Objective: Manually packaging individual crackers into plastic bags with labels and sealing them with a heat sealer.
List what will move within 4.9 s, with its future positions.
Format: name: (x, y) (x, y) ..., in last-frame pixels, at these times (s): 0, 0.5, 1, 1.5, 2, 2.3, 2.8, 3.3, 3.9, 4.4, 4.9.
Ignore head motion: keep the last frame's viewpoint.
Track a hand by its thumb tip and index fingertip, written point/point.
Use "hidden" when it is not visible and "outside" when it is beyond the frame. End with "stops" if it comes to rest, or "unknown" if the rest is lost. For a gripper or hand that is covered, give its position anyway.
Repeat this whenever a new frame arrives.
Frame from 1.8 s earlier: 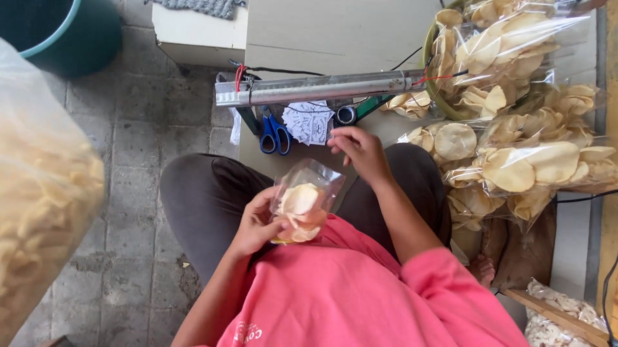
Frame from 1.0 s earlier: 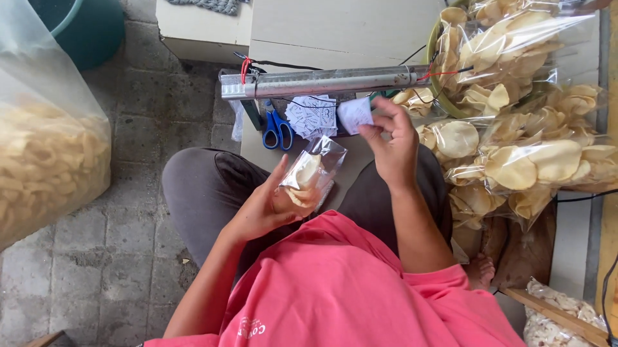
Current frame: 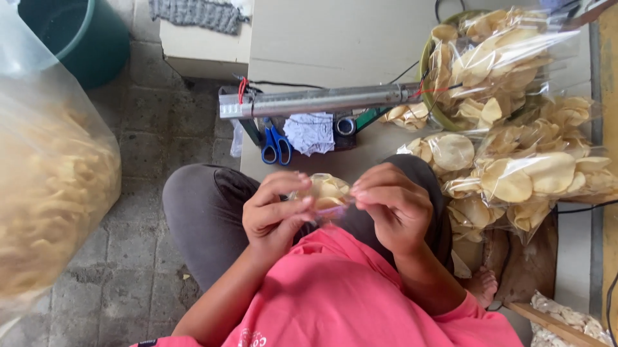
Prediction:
clear bag of crackers: (326, 194) (327, 195) (324, 166) (327, 170) (326, 158) (326, 158) (324, 158) (316, 176) hidden hidden hidden
clear bag of crackers: (497, 56) (497, 56) (497, 56) (497, 56) (497, 56) (497, 56) (497, 56) (497, 56) (497, 56) (516, 54) (337, 212)
printed paper label: (329, 209) (327, 205) (324, 176) (326, 155) (326, 145) (326, 145) (323, 146) (313, 184) hidden hidden hidden
left hand: (315, 217)/(313, 202) (294, 179)/(296, 182) (297, 173)/(294, 174) (289, 127)/(290, 128) (288, 117)/(287, 118) (287, 117)/(285, 117) (284, 120)/(283, 121) (308, 165)/(303, 166) (269, 195)/(252, 150) (297, 208)/(299, 180) (336, 253)/(336, 181)
right hand: (352, 199)/(354, 195) (373, 166)/(366, 180) (348, 161)/(350, 163) (363, 120)/(361, 122) (364, 110)/(364, 113) (364, 110)/(364, 112) (362, 108)/(361, 112) (326, 161)/(325, 157) outside (581, 35)/(583, 22) (352, 222)/(347, 221)

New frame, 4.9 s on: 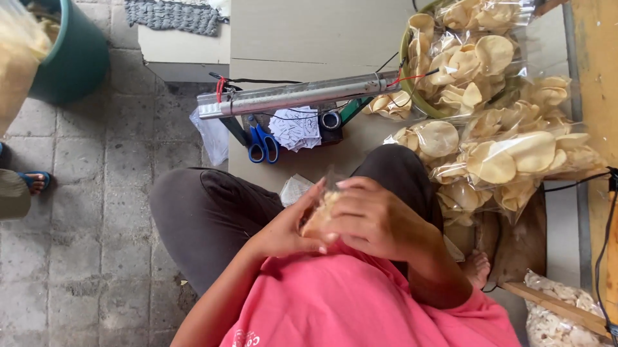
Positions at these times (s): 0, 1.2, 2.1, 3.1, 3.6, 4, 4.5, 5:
clear bag of crackers: (323, 212) (312, 194) (301, 193) (314, 167) (314, 164) (309, 153) stops
printed paper label: hidden (329, 170) (299, 217) (305, 186) (308, 175) (305, 155) stops
left hand: (326, 253)/(320, 181) (312, 237)/(312, 182) (281, 207)/(292, 173) (294, 175)/(296, 165) (286, 161)/(285, 164) (268, 125)/(270, 127) (268, 121)/(268, 124) (268, 121)/(269, 122)
right hand: (336, 221)/(331, 221) (343, 155)/(329, 165) (320, 176)/(316, 176) (336, 162)/(338, 147) (339, 144)/(343, 148) (341, 111)/(342, 115) stops

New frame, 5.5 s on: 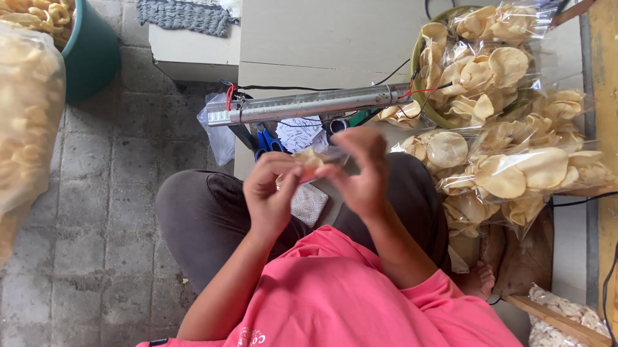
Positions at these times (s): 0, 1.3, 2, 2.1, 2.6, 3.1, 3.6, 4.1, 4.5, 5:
clear bag of crackers: (493, 69) (493, 69) (493, 69) (493, 69) (507, 119) (291, 218) (274, 210) (283, 181) (316, 190) (319, 178)
printed paper label: hidden hidden hidden hidden hidden hidden (316, 126) (324, 141) (330, 152) (337, 186)
left hand: (304, 167)/(301, 167) (203, 208)/(197, 170) (226, 205)/(226, 181) (237, 204)/(238, 180) (289, 220)/(288, 190) (290, 253)/(296, 231) (279, 238)/(273, 197) (293, 208)/(283, 178) (293, 224)/(293, 160) (280, 196)/(273, 146)

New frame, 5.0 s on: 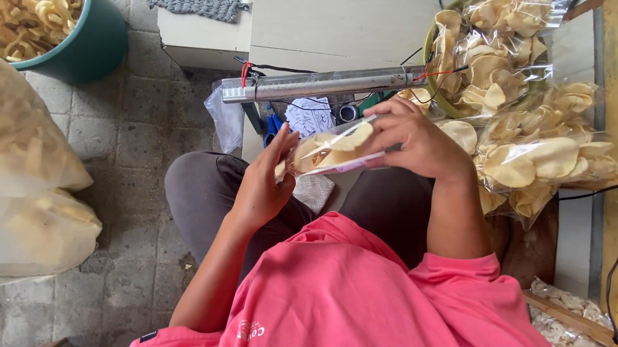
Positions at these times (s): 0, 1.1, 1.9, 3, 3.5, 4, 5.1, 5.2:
clear bag of crackers: (330, 150) (329, 165) (324, 166) (333, 165) (332, 183) (328, 167) (326, 141) (326, 140)
printed paper label: (346, 165) (328, 170) hidden hidden (330, 194) (322, 178) (325, 144) (325, 142)
left hand: (288, 175)/(284, 121) (325, 197)/(324, 147) (318, 179)/(313, 171) (306, 169)/(305, 161) (302, 158)/(300, 166) (309, 159)/(316, 155) (286, 107)/(287, 108) (286, 106)/(286, 107)
right hand: (361, 164)/(367, 157) (350, 136)/(351, 129) (353, 173)/(352, 167) (377, 160)/(373, 159) (382, 150)/(375, 156) (351, 154)/(353, 143) (363, 95)/(361, 100) (363, 95)/(360, 99)

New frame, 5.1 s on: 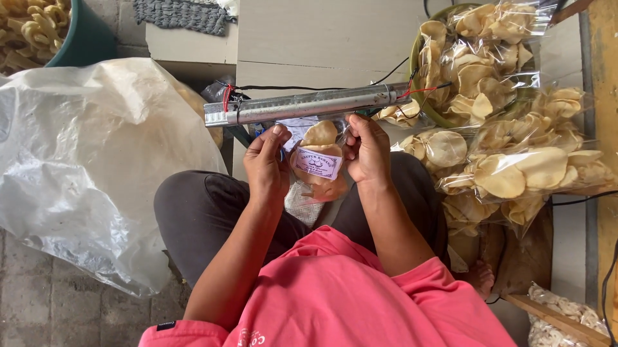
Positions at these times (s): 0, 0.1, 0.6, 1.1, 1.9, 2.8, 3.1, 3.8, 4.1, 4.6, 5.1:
clear bag of crackers: (318, 160) (318, 159) (317, 157) (317, 161) (319, 179) (334, 220) (328, 213) (323, 219) (328, 226) (319, 181) (311, 187)
printed paper label: (317, 164) (317, 163) (317, 160) (316, 167) (319, 188) (331, 239) (326, 232) (326, 240) (326, 243) (316, 211) (310, 192)
left hand: (277, 128)/(277, 129) (276, 127)/(277, 127) (275, 123)/(276, 124) (273, 131)/(274, 131) (263, 180)/(257, 156) (321, 220)/(326, 203) (310, 222)/(314, 206) (314, 283)/(312, 274) (303, 217)/(305, 214) (290, 189)/(297, 189) (275, 147)/(279, 150)
right hand: (353, 116)/(351, 120) (352, 115)/(350, 119) (353, 113)/(349, 117) (354, 118)/(350, 120) (327, 220)/(336, 145) (374, 235)/(340, 178) (357, 206)/(357, 192) (363, 264)/(374, 256) (375, 202)/(380, 206) (349, 179)/(350, 181) (343, 142)/(344, 145)

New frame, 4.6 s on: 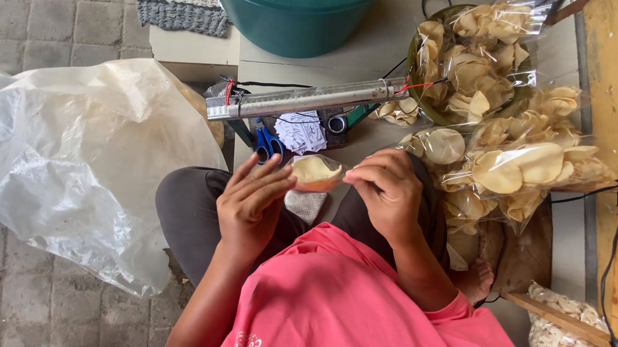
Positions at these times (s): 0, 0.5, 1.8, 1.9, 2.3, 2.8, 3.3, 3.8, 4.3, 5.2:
clear bag of crackers: (316, 173) (309, 183) (313, 160) (313, 160) (313, 159) (311, 165) (294, 187) (307, 175) (341, 193) hidden
printed paper label: (313, 204) (308, 188) (312, 163) (312, 163) (312, 162) (311, 174) (288, 202) (320, 200) (356, 202) hidden
left hand: (287, 181)/(294, 181) (274, 143)/(277, 146) (272, 121)/(273, 122) (272, 121)/(273, 122) (271, 122)/(272, 122) (272, 134)/(275, 138) (266, 180)/(266, 179) (305, 209)/(271, 133) (210, 205)/(216, 132) (168, 191)/(169, 163)
right hand: (345, 172)/(346, 174) (341, 139)/(341, 141) (344, 111)/(344, 114) (344, 110)/(344, 113) (344, 111)/(344, 114) (343, 122)/(349, 117) (344, 156)/(339, 158) (314, 213)/(324, 159) (389, 196)/(366, 171) (395, 110)/(405, 102)

